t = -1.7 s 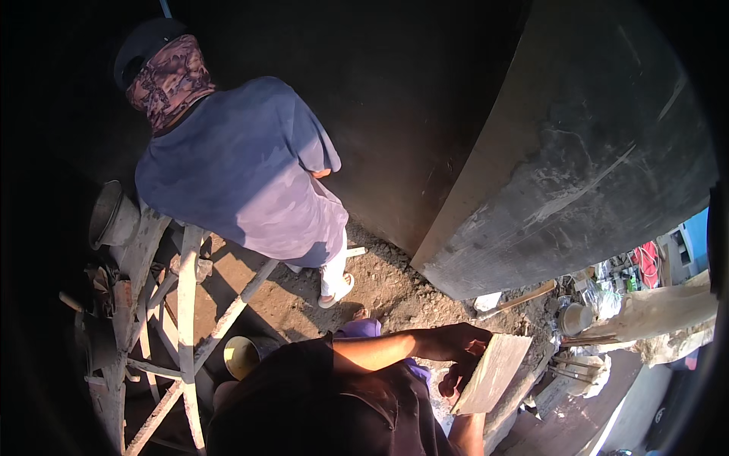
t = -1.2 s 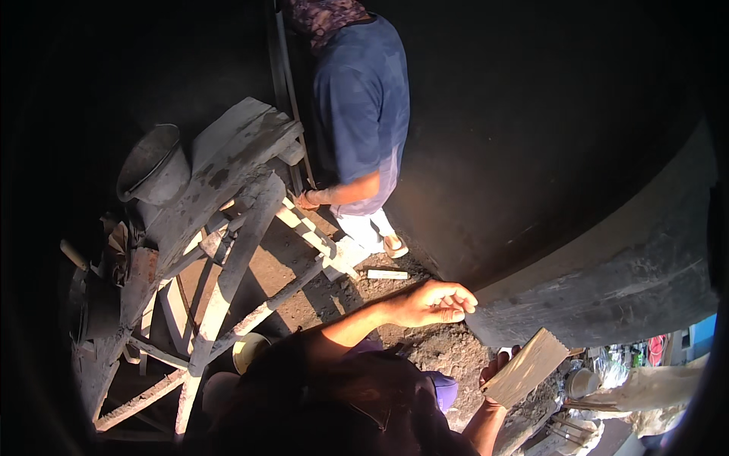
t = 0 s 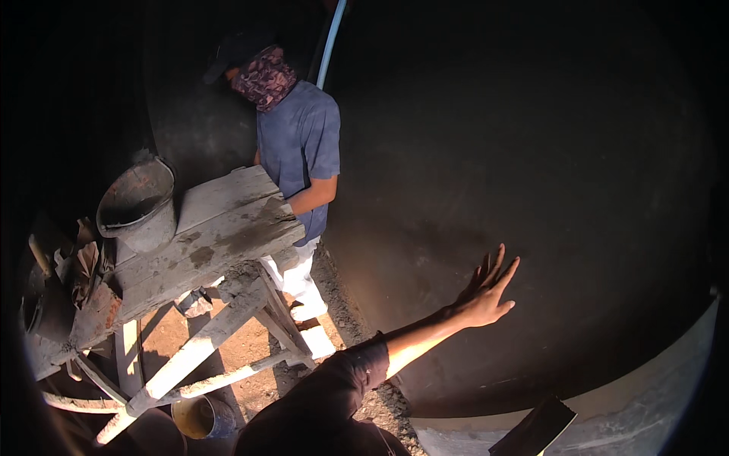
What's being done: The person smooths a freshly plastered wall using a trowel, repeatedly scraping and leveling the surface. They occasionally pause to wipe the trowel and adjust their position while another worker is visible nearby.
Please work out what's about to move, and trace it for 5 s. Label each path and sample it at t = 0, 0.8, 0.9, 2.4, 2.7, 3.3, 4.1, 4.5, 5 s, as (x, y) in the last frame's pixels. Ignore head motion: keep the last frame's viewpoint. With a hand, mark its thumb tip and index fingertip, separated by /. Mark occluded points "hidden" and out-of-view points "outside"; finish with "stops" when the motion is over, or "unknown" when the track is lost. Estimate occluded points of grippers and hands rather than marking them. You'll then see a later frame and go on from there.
wooden plastering trowel: (535, 429) hidden hidden (626, 399) (580, 438) (531, 431) (464, 442) (413, 431) (427, 433)
left hand: (510, 306)/(516, 258) (493, 261)/(495, 237) (492, 261)/(495, 238) (492, 251)/(496, 229) (497, 254)/(499, 232) (498, 252)/(499, 229) (458, 285)/(462, 268) (304, 414)/(302, 409) (278, 422)/(270, 414)

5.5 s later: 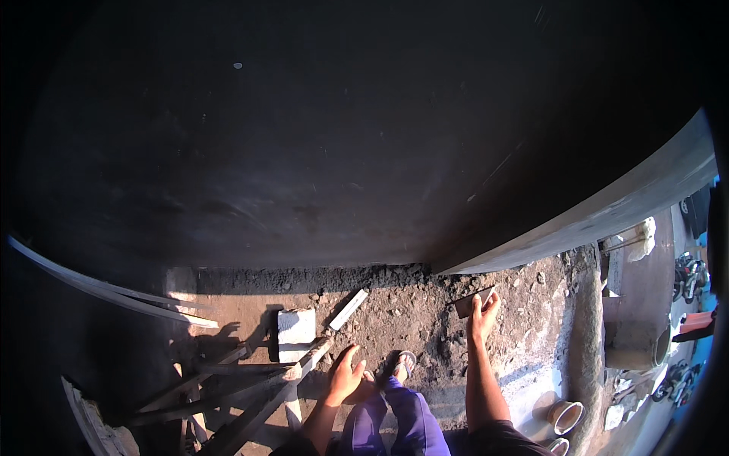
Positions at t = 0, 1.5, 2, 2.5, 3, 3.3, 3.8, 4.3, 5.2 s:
wooden plastering trowel: (472, 302) (480, 272) (461, 277) (486, 249) (472, 257) (431, 290) (452, 273) (591, 78) (535, 149)
right hand: (477, 296)/(492, 291) (475, 268)/(489, 269) (454, 278)/(466, 278) (479, 252)/(498, 252) (465, 260)/(482, 256) (441, 294)/(441, 278) (458, 294)/(456, 283) (431, 315)/(432, 314) (433, 321)/(433, 320)

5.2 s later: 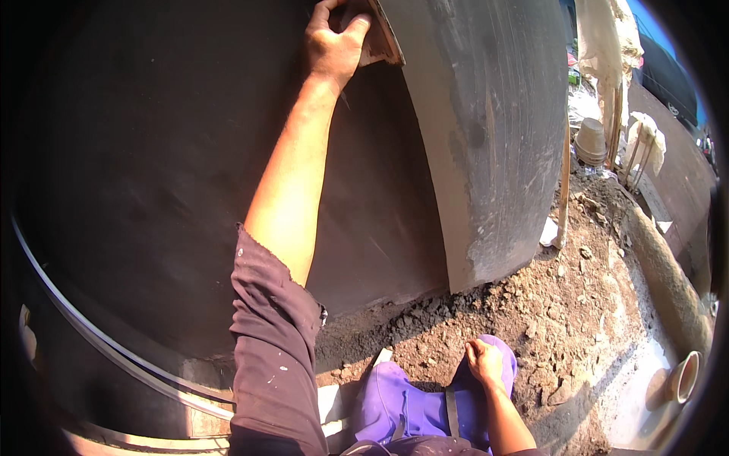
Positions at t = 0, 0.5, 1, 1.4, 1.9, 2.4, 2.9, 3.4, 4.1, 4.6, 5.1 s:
wooden plastering trowel: (379, 32) (436, 282) (449, 286) (443, 264) (396, 104) (434, 162) (454, 282) (452, 346) (470, 265) (472, 279) (469, 285)
left hand: (368, 17)/outside (434, 286)/(429, 268) (446, 290)/(443, 277) (439, 263)/(436, 249) (362, 65)/(352, 39) (426, 156)/(417, 133) (449, 286)/(448, 274) (435, 344)/(444, 329) (277, 202)/(255, 188) (271, 205)/(250, 192) (270, 206)/(250, 192)
right hand: (469, 346)/(471, 345) (477, 373)/(478, 373) (472, 373)/(473, 372) (472, 363)/(473, 364) (476, 358)/(479, 358) (479, 368)/(481, 368) (487, 384)/(486, 382) (465, 351)/(459, 352) (465, 274)/(480, 262) (466, 288)/(482, 279) (464, 297)/(479, 286)

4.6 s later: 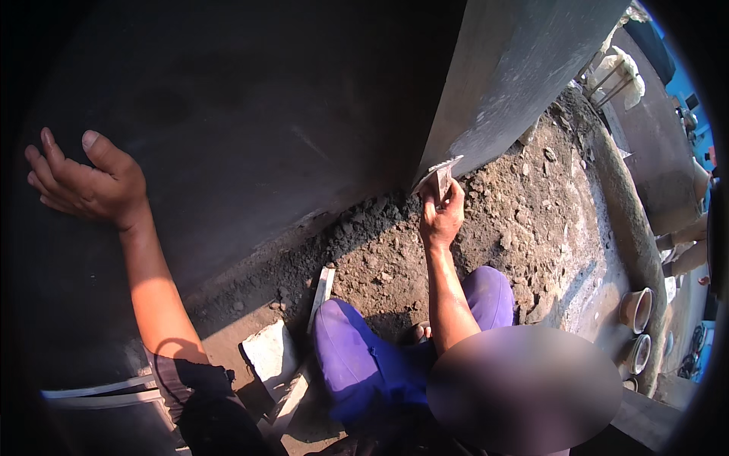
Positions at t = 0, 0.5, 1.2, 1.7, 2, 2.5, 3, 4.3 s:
wooden plastering trowel: (439, 178) (428, 183) outside (429, 208) (435, 192) outside hidden outside
right hand: (431, 189)/(452, 179) (422, 198)/(442, 185) outside (432, 205)/(446, 197) (444, 190)/(441, 181) outside unknown

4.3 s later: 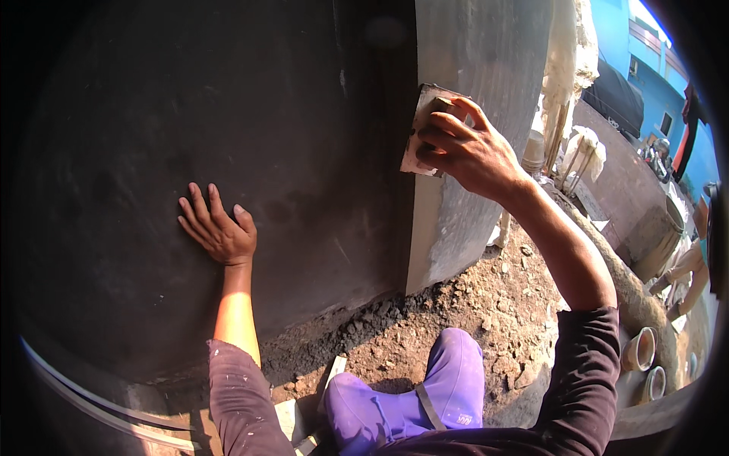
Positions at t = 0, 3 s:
wooden plastering trowel: (433, 128) (488, 179)
right hand: (441, 161)/(428, 158) (498, 194)/(478, 171)

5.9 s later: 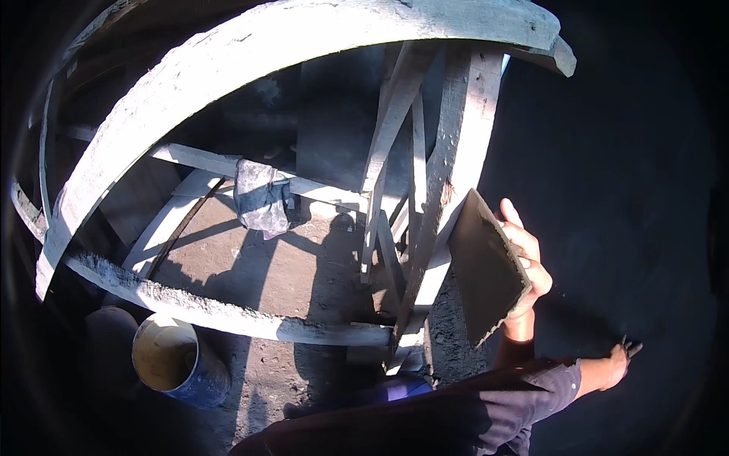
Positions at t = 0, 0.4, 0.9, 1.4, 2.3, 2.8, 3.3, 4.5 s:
wooden plastering trowel: (487, 268) (482, 254) (511, 277) outside outside outside outside outside
left hand: (621, 376)/(628, 360) (620, 381)/(627, 365) (605, 400)/(616, 384) (643, 350)/(656, 338) (644, 352)/(661, 333) (644, 349)/(660, 331) (641, 346)/(657, 327) outside
right hand: (479, 266)/(513, 261) (485, 250)/(499, 245) (508, 291)/(521, 277) unknown

